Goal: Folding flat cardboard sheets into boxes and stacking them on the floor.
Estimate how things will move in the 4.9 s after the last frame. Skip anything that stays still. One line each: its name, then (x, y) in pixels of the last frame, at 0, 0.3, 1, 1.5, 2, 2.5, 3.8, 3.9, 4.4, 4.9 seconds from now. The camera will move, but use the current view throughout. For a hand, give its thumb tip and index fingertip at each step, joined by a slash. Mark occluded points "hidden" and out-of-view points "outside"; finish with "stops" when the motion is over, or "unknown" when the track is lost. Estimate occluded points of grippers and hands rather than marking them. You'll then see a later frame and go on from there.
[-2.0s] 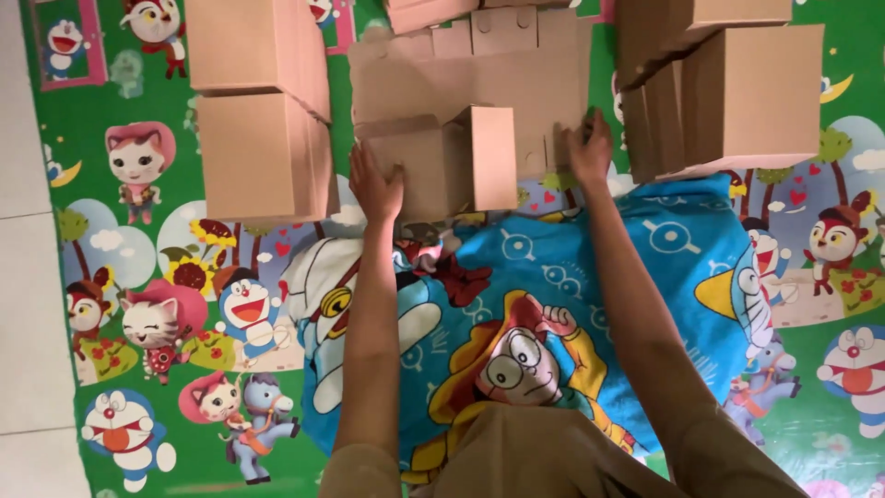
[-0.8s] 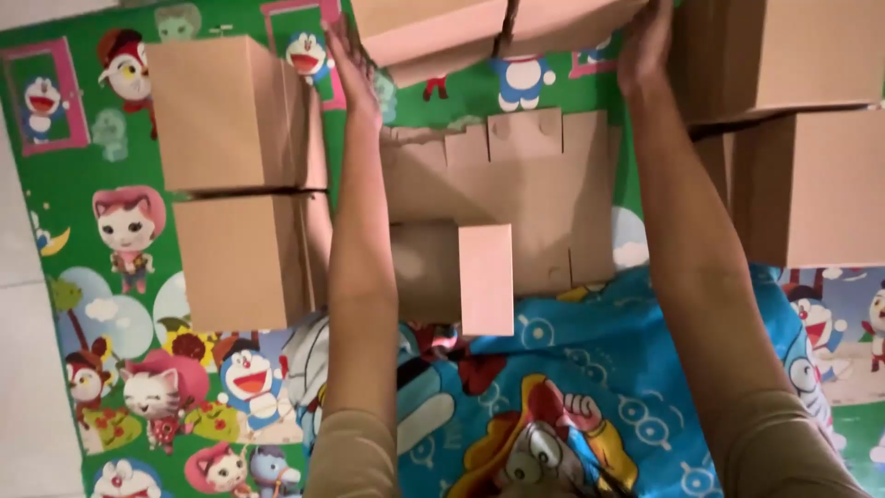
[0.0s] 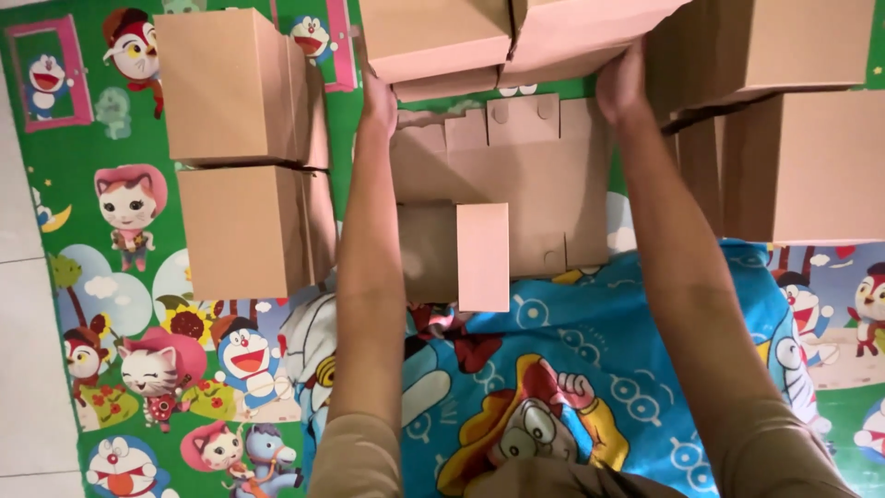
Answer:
small cardboard box with scalloped lid: (454, 256) (454, 256) (473, 248) (519, 235) (528, 226) (509, 227) (524, 222) (525, 229) (466, 257) (489, 270)
left hand: (369, 52)/(375, 40) (382, 197)/(383, 172) (392, 277)/(396, 263) (461, 297)/(459, 268) (482, 293)/(476, 293) (488, 299)/(480, 293) (456, 284)/(465, 263) (471, 284)/(470, 277) (503, 307)/(470, 269) (514, 299)/(501, 293)
right hand: (640, 35)/(628, 18) (596, 171)/(636, 146) (565, 260)/(589, 236) (516, 281)/(502, 293) (520, 280)/(515, 296) (492, 296)/(500, 298) (551, 280)/(555, 277) (557, 281)/(558, 276) (508, 328)/(529, 295) (555, 301)/(553, 299)

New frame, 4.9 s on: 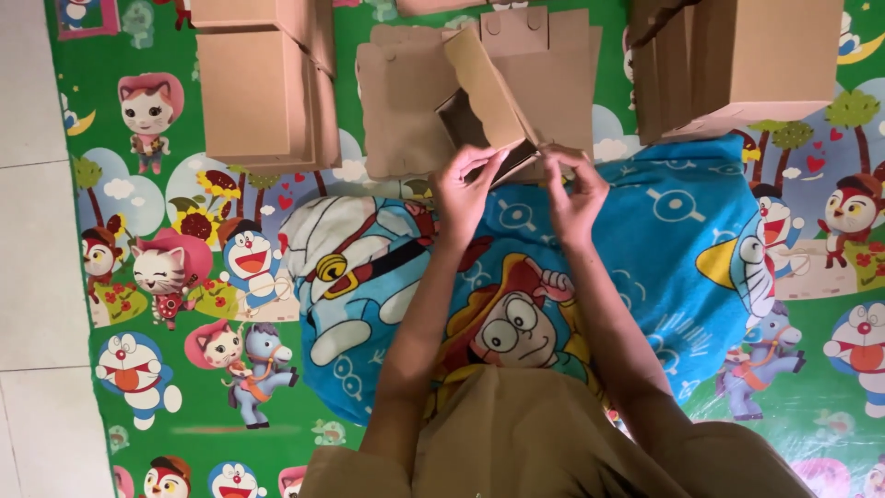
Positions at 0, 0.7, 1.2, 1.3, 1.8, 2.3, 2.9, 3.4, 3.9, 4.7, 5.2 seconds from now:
small cardboard box with scalloped lid: (487, 108) (479, 107) (479, 110) (480, 111) (479, 111) (481, 111) (490, 121) (501, 105) (483, 124) (472, 138) (476, 141)
left hand: (510, 159)/(498, 153) (504, 176)/(497, 174) (508, 177)/(496, 175) (509, 178)/(498, 177) (497, 173)/(496, 165) (507, 162)/(507, 157) (530, 172)/(536, 167) (453, 101)/(425, 59) (432, 94)/(437, 71) (403, 141)/(402, 117) (433, 143)/(430, 136)
right hand: (546, 160)/(545, 156) (519, 167)/(521, 163) (520, 171)/(519, 166) (516, 175)/(516, 170) (514, 177)/(519, 174) (516, 171)/(520, 168) (527, 171)/(549, 166) (542, 142)/(561, 137) (540, 162)/(559, 128) (505, 193)/(496, 167) (502, 175)/(518, 151)

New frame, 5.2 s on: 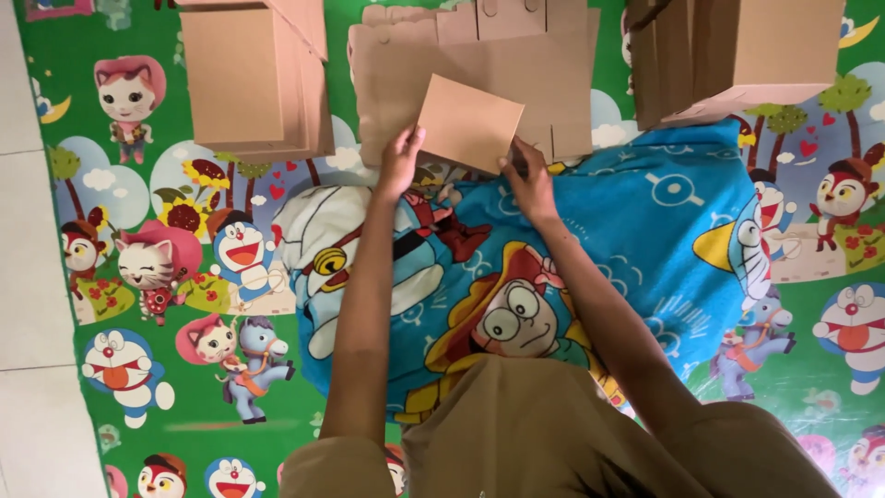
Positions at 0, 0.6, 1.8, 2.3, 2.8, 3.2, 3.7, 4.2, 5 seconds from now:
small cardboard box with scalloped lid: (469, 125) (473, 125) hidden outside stops
flat die-cut cardboard sheet: (484, 62) (484, 62) (484, 62) (484, 62) (476, 89) (470, 95) (458, 85) (453, 83) (446, 89)
left hand: (425, 128)/(421, 121) (451, 150)/(429, 139) unknown
right hand: (496, 158)/(512, 134) (513, 150)/(519, 134) (532, 137)/(522, 122) (567, 137)/(576, 113) (577, 123)/(591, 114) (554, 127)/(565, 130) (539, 113)/(531, 76) (526, 123)/(544, 90) (531, 122)/(543, 90)

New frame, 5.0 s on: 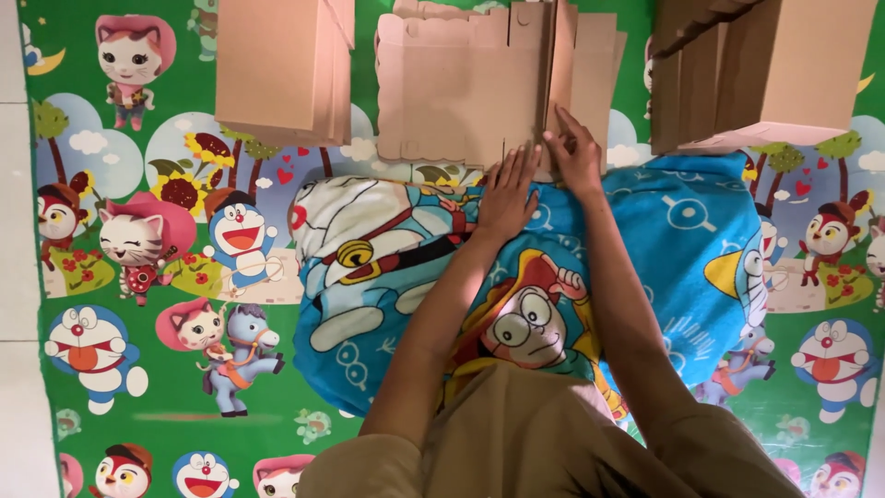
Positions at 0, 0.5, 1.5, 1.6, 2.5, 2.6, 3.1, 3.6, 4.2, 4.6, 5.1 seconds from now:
flat die-cut cardboard sheet: (477, 90) (478, 89) (474, 86) (477, 86) (467, 93) (458, 88) (455, 94) (437, 90) (441, 94) (452, 103) (463, 98)
left hand: (537, 189)/(538, 150) (534, 190)/(540, 155) (533, 190)/(529, 151) (534, 191)/(530, 153) (479, 174)/(478, 157) (469, 166)/(446, 144) (455, 159)/(442, 137) (481, 169)/(456, 132) (474, 173)/(461, 144) (435, 159)/(406, 138) (440, 162)/(430, 134)
right hand: (543, 135)/(558, 105) (545, 137)/(560, 108) (553, 50)/(552, 19) (554, 54)/(553, 22) (440, 126)/(474, 84) (431, 123)/(470, 84) (493, 159)/(487, 133) (474, 91)/(452, 57) (463, 145)/(451, 119) (448, 146)/(464, 117) (462, 137)/(468, 107)

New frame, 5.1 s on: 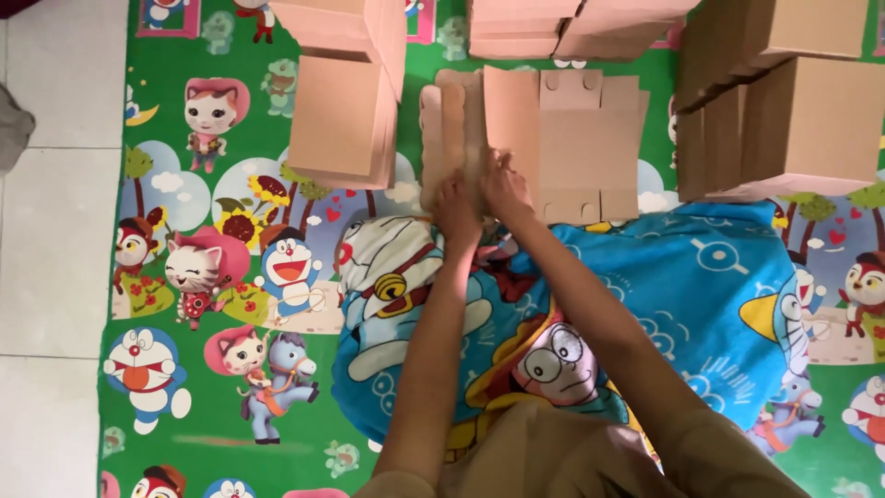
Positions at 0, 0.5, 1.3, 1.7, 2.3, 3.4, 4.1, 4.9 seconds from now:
flat die-cut cardboard sheet: (491, 141) (514, 156) (509, 154) (541, 145) (546, 144) (549, 157) (530, 160) (512, 174)
left hand: (468, 198)/(460, 172) (438, 175)/(445, 134) (441, 188)/(423, 166) (524, 186)/(533, 132) (533, 212)/(525, 174) (531, 239)/(517, 205) (473, 207)/(475, 199) (478, 215)/(496, 228)
right hand: (489, 176)/(495, 149) (565, 196)/(581, 152) (559, 192)/(571, 151) (558, 187)/(571, 148) (546, 173)/(539, 154) (522, 115)/(514, 97) (609, 236)/(594, 203) (598, 212)/(611, 219)

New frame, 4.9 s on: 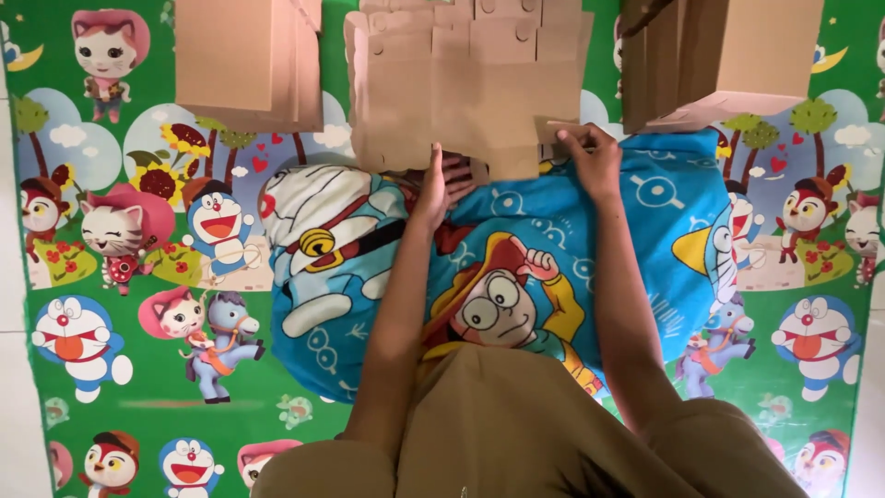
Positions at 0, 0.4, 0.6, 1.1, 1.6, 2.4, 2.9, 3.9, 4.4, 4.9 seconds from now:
left hand: (434, 146)/(457, 162) (428, 132)/(455, 129) (468, 135)/(460, 127) (480, 143)/(449, 115) (498, 167)/(492, 127) (504, 180)/(501, 136) (498, 191)/(485, 140) (417, 133)/(409, 100) (435, 147)/(432, 110) (459, 141)/(414, 103)
right hand: (557, 134)/(572, 141) (548, 146)/(570, 156) (548, 141)/(568, 154) (545, 150)/(550, 146) (501, 142)/(504, 143) (519, 152)/(526, 148) (516, 147)/(529, 143) stops

